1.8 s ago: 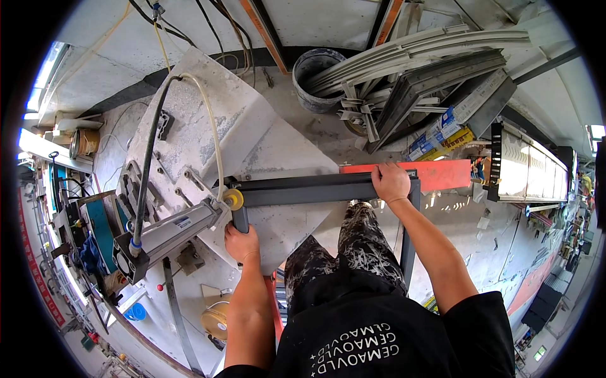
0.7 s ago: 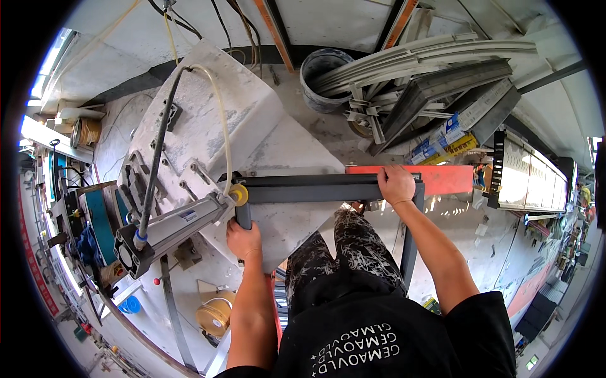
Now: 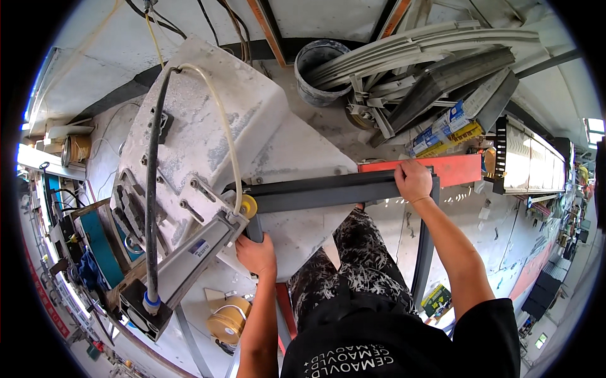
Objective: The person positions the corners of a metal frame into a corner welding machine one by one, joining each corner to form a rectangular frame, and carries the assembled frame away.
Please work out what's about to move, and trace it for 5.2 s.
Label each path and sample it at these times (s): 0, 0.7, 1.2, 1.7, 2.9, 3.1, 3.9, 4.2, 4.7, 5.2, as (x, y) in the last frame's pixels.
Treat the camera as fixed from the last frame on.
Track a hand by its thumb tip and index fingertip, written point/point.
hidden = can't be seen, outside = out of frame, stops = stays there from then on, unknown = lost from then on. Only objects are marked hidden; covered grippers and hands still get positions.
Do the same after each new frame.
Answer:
dark gray rectangular metal frame: (336, 191) (331, 188) (275, 186) (288, 319) (311, 309) (309, 307) (326, 206) (313, 187) (297, 174) (330, 183)
left hand: (262, 234)/(240, 232) (269, 247)/(243, 244) (275, 263)/(246, 264) (323, 352)/(317, 358) (386, 346)/(383, 335) (371, 355)/(370, 344) (347, 324)/(351, 316) (343, 316)/(347, 312) (336, 314)/(340, 310) (338, 319)/(343, 311)
right hand: (399, 165)/(402, 169) (396, 163)/(401, 167) (295, 248)/(295, 243) (250, 257)/(256, 252) (335, 297)/(321, 299) (365, 285)/(350, 286) (482, 199)/(477, 185) (475, 183)/(470, 170) (469, 175)/(465, 161) (397, 194)/(385, 170)

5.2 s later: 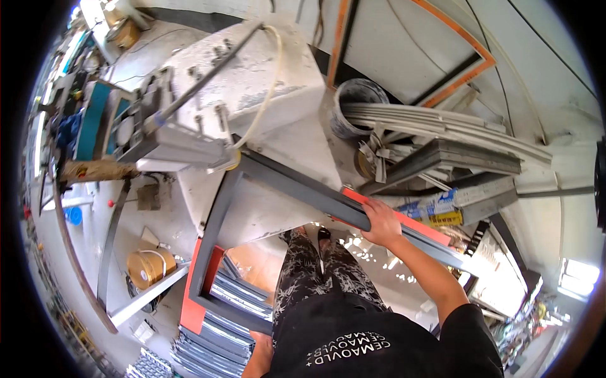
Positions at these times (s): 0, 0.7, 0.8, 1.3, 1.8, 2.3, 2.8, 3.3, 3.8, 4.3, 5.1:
dark gray rectangular metal frame: (312, 194) (328, 208) (328, 208) (328, 207) (321, 202) (321, 201) (322, 203) (328, 202) (324, 204) (341, 209) (341, 210)
left hand: (247, 318)/(255, 314) (241, 312)/(250, 310) (241, 312)/(250, 309) (244, 313)/(253, 310) (246, 314)/(255, 311) (245, 314)/(256, 310) (229, 316)/(240, 311) (194, 184)/(198, 190) (202, 181)/(207, 190) (200, 178)/(205, 187) (198, 177)/(203, 184)

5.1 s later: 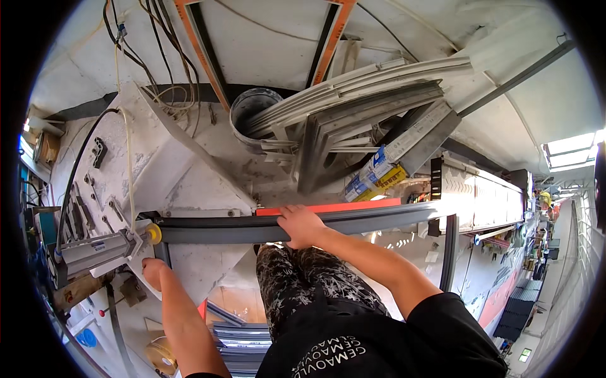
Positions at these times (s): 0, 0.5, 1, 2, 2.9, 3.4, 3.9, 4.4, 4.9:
dark gray rectangular metal frame: (270, 229) (270, 229) (270, 228) (268, 229) (250, 231) stops

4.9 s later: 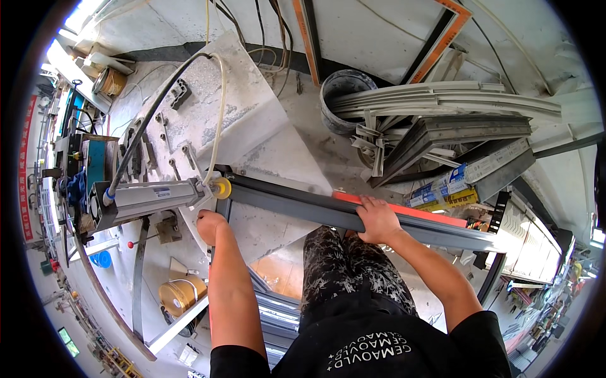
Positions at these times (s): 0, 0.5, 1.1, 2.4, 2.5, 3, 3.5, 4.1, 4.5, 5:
dark gray rectangular metal frame: (320, 210) (320, 209) (320, 210) (320, 210) (319, 210) (319, 211) (319, 211) (317, 212) (305, 206) (273, 193)
left hand: (199, 215)/(208, 220) (199, 214)/(208, 220) (199, 215)/(208, 220) (199, 214)/(208, 219) (199, 214)/(208, 220) (199, 214)/(208, 220) (199, 216)/(207, 221) (200, 217)/(208, 224) (206, 214)/(213, 221) (213, 211)/(221, 216)

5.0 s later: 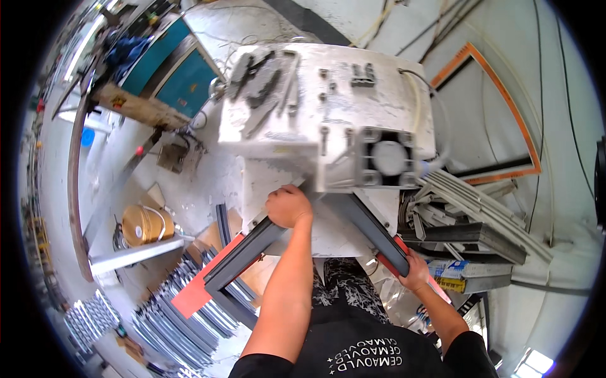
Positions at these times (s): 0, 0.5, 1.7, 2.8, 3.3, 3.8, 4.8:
dark gray rectangular metal frame: (346, 206) (323, 189) (303, 180) (267, 215) (366, 234) (377, 226) (375, 231)
left hand: (283, 187)/(284, 196) (288, 187)/(291, 194) (290, 343)/(283, 340) (235, 348)/(224, 342) (229, 321)/(221, 299) (227, 282)/(224, 264) (292, 202)/(281, 178)
right hand: (398, 273)/(406, 258) (406, 272)/(410, 255) (394, 265)/(402, 246) (372, 348)/(382, 341) (328, 376)/(340, 375) (306, 365)/(317, 367) (317, 351)/(330, 354)

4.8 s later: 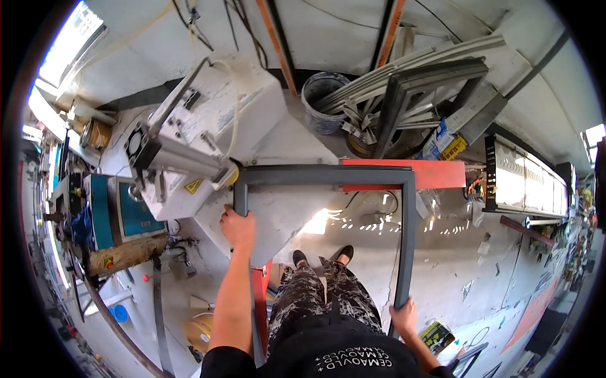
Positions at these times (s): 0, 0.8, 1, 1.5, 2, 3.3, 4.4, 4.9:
dark gray rectangular metal frame: (327, 175) (331, 179) (332, 182) (335, 192) (312, 217) (320, 223) (323, 187) (325, 182)
left hand: (247, 214)/(225, 206) (242, 217)/(229, 213) (243, 219)/(227, 214) (226, 221)/(214, 222) (203, 226)/(186, 232) (203, 232)/(186, 238) (239, 227)/(224, 222) (244, 223)/(231, 220)
right hand: (392, 308)/(406, 302) (400, 189)/(411, 181) (400, 191)/(412, 182) (392, 194)/(406, 184) (386, 198)/(401, 180) (388, 199)/(404, 180) (399, 195)/(411, 178) (400, 192)/(413, 177)

